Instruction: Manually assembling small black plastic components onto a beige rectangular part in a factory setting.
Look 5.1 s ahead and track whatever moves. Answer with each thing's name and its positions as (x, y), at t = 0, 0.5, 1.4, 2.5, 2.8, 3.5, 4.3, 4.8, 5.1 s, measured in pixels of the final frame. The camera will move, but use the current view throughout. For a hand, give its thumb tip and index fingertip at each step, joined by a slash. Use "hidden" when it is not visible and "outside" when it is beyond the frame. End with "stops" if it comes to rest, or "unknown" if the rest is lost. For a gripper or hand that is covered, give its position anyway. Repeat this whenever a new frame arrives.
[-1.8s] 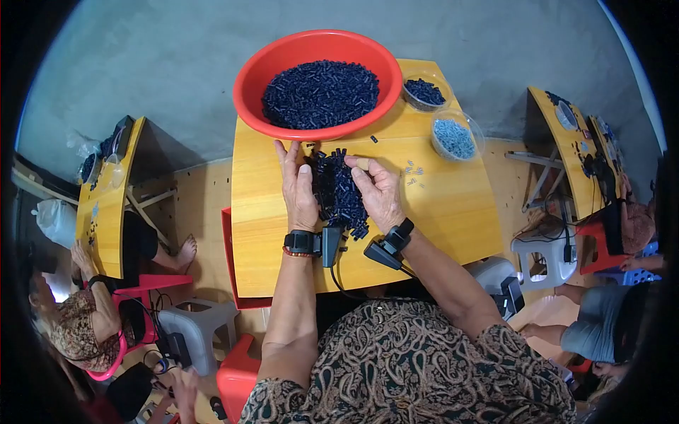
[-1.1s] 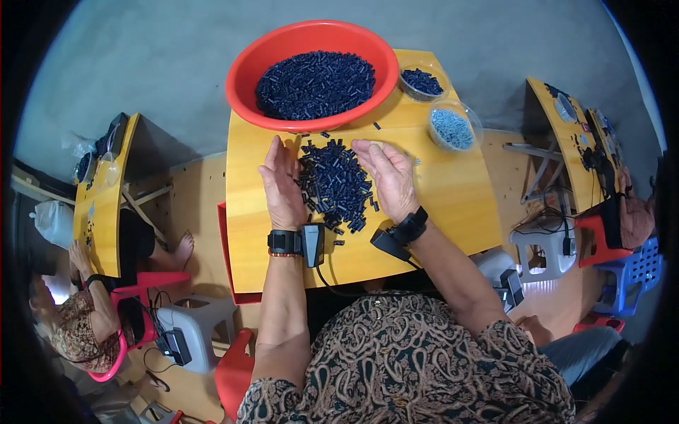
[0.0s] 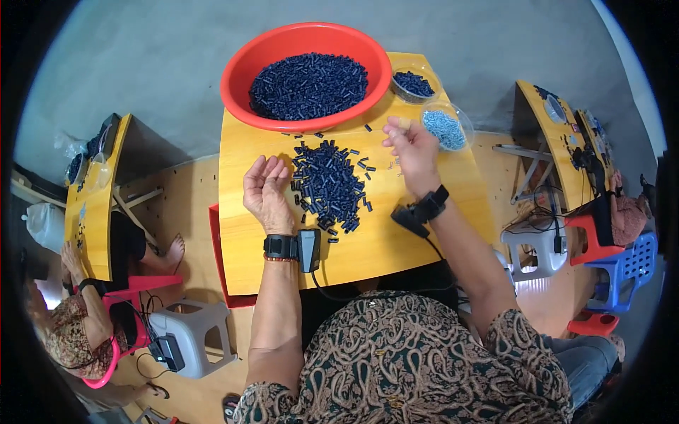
small dark plastic sleeve: (332, 241) (332, 241) (332, 241) hidden hidden (329, 239) (348, 241) (359, 241) (359, 243)
left hand: (271, 172)/(263, 156) (289, 166)/(285, 157) (283, 165)/(281, 157) (332, 248)/(330, 242) (324, 243)/(328, 237) (325, 241)/(324, 234) (343, 243)/(342, 235) (354, 244)/(350, 238) (354, 245)/(348, 242)
right hand: (391, 131)/(387, 123) (371, 136)/(367, 134) (422, 177)/(421, 175) (399, 221)/(395, 213) (398, 228)/(391, 221) (395, 241)/(393, 237) (382, 233)/(375, 228) (368, 236)/(363, 233) (367, 241)/(363, 238)

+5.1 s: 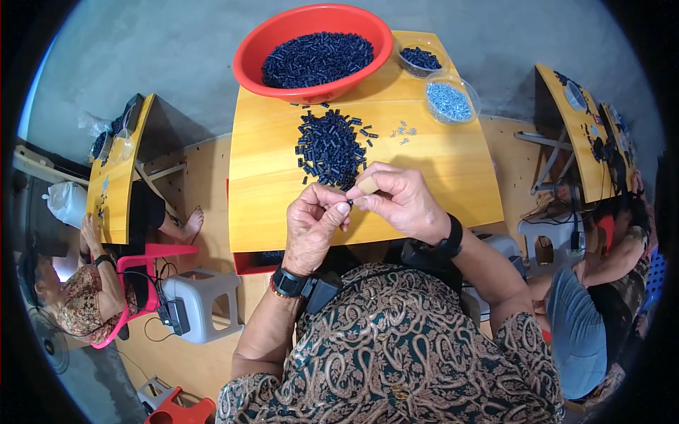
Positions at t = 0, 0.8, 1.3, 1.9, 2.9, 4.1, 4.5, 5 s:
small dark plastic sleeve: (350, 201) (347, 223) (324, 210) (320, 199) (324, 199) (345, 199) stops
small dark plastic cap: hidden hidden hidden hidden (370, 145) (346, 190) stops
left hand: (346, 204)/(341, 202) (341, 219)/(339, 221) (319, 208)/(322, 204) (314, 198)/(315, 194) (318, 198)/(321, 194) (336, 202)/(339, 200) (337, 199)/(342, 196) (337, 198)/(345, 197)
right hand: (359, 200)/(354, 197) (356, 226)/(352, 223) (388, 177)/(383, 170) (377, 171)/(377, 169) (372, 156)/(375, 158) (356, 191)/(349, 184) stops

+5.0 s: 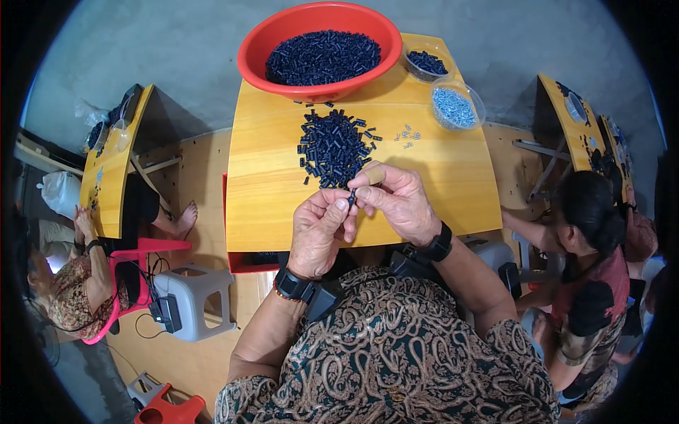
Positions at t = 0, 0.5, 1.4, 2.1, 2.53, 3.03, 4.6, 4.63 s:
small dark plastic sleeve: (351, 200) (348, 200) (354, 197) (354, 220) (347, 219) (339, 218) hidden hidden
small dark plastic cap: (353, 193) (349, 195) (354, 193) (354, 218) (347, 216) (338, 215) hidden hidden
small dark plastic sleeve: (371, 172) (371, 172) (371, 172) (371, 172) (371, 172) (371, 172) (370, 190) (367, 193)
left hand: (341, 199)/(350, 199) (340, 197)/(349, 197) (344, 193)/(354, 194) (348, 222)/(352, 227) (340, 226)/(344, 229) (331, 222)/(336, 220) (214, 238)/(210, 237) (231, 229)/(228, 225)
right hand: (361, 193)/(354, 188) (358, 194)/(352, 190) (357, 207)/(349, 182) (355, 236)/(364, 223) (348, 243)/(357, 229) (342, 233)/(345, 222) (378, 191)/(373, 188) (374, 195)/(368, 191)

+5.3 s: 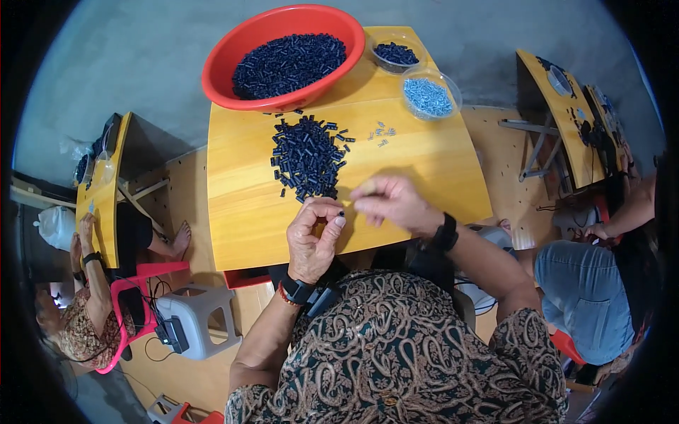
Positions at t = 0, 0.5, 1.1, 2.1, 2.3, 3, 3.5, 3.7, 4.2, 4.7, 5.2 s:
small dark plastic sleeve: (342, 214) (335, 213) (332, 211) (333, 211) (333, 210) (332, 211) (332, 211) (332, 211) (322, 208) (295, 207) (303, 210)
left hand: (344, 219)/(340, 215) (335, 218)/(332, 214) (334, 216)/(330, 211) (334, 215)/(332, 213) (334, 214)/(332, 213) (333, 215)/(329, 213) (333, 215)/(331, 212) (332, 215)/(330, 212) (326, 213)/(322, 210) (298, 211)/(294, 206) (305, 213)/(301, 208)
right hand: (364, 198)/(362, 199) (389, 144)/(386, 144) (346, 210)/(341, 209) (343, 210)/(341, 207) (343, 208)/(346, 206) (341, 213)/(344, 214) (343, 211)/(344, 213) (341, 216)/(340, 216) (350, 206)/(344, 202) (350, 199)/(341, 196) (356, 190)/(349, 188)

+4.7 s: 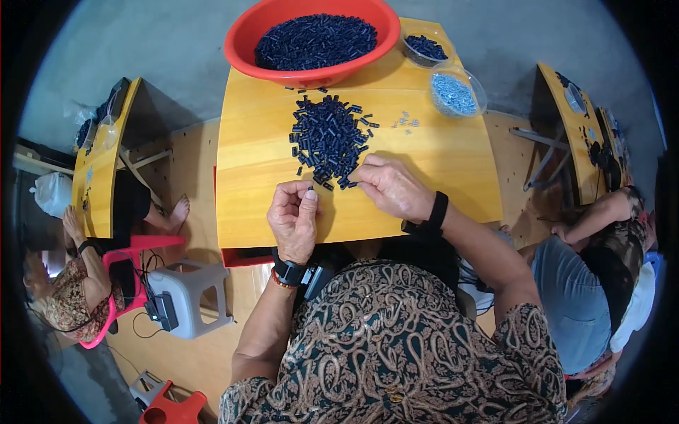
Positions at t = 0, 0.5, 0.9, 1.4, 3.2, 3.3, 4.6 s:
small dark plastic sleeve: (311, 188) (319, 192) (319, 191) (325, 187) (352, 190) stops
small dark plastic cap: hidden (363, 177) (360, 178) (355, 180) (352, 182) stops
left hand: (313, 192)/(309, 186) (319, 195)/(316, 189) (320, 196)/(317, 189) (325, 194)/(322, 186) (350, 191)/(351, 193) (350, 191)/(351, 193) (343, 195)/(347, 194)
right hand: (367, 185)/(358, 181) (374, 177)/(367, 174) (374, 180)/(372, 177) (363, 179)/(358, 178) (360, 180)/(355, 178) (360, 180)/(355, 178) (354, 215)/(345, 176)

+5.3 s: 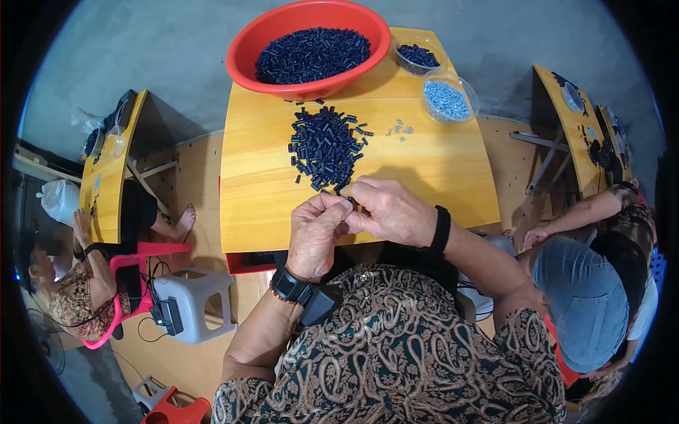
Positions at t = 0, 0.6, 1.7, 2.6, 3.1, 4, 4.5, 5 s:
small dark plastic sleeve: hidden hidden (351, 190) (357, 209) (360, 220) (350, 208) stops
left hand: (342, 204)/(346, 205) (345, 207)/(349, 211) (195, 240)/(198, 245) (267, 208)/(261, 195) (359, 219)/(357, 217) (351, 211)/(354, 205) (351, 208)/(349, 200) (350, 210)/(348, 203)
right hand: (350, 216)/(352, 201) (352, 221)/(363, 211) (366, 192)/(367, 185) (370, 197)/(366, 194) (374, 215)/(373, 212) (410, 138)/(410, 138) (394, 174)/(392, 168) (358, 199)/(352, 195)

